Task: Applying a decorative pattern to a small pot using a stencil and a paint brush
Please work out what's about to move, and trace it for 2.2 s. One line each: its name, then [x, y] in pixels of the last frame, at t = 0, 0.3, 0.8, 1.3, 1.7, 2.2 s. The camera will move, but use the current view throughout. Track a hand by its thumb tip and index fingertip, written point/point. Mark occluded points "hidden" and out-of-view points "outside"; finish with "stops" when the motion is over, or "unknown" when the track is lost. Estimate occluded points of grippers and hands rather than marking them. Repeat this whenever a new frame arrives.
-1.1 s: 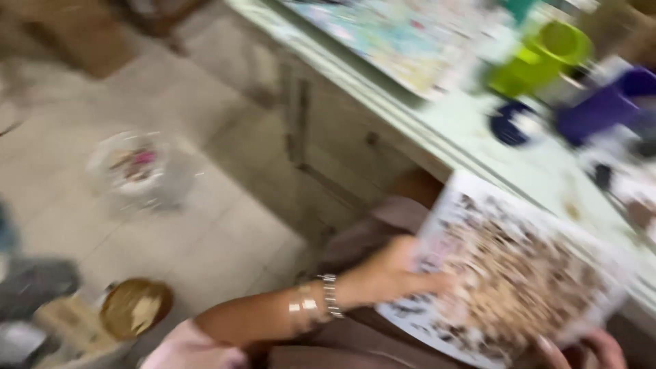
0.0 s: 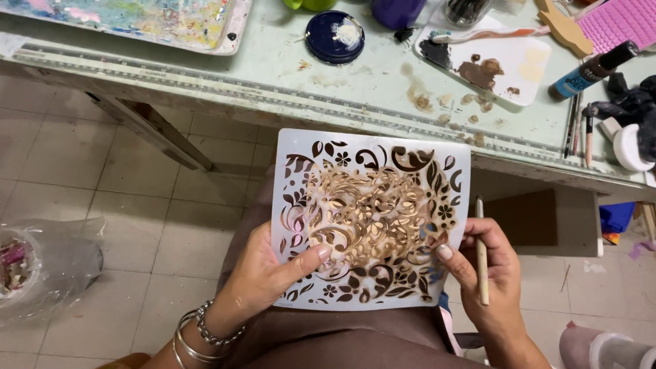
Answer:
white floral stencil sheet: [371, 220] [373, 219] [379, 218] [385, 222] [398, 220] [549, 176]
small beige pot with brown floral pattern: [367, 217] [368, 216] [370, 208] [361, 248] [366, 244] [365, 232]
wooden-handled paint brush: [482, 256] [483, 254] [478, 259] [478, 252] [499, 257] hidden
left hand: [327, 249]/[329, 217] [328, 249]/[331, 220] [332, 251]/[335, 229] [294, 228]/[330, 203] [301, 207]/[341, 205] [332, 254]/[352, 231]
right hand: [443, 249]/[453, 234] [445, 247]/[454, 232] [448, 231]/[454, 226] [452, 224]/[458, 224] [480, 225]/[476, 221] [585, 271]/[612, 249]

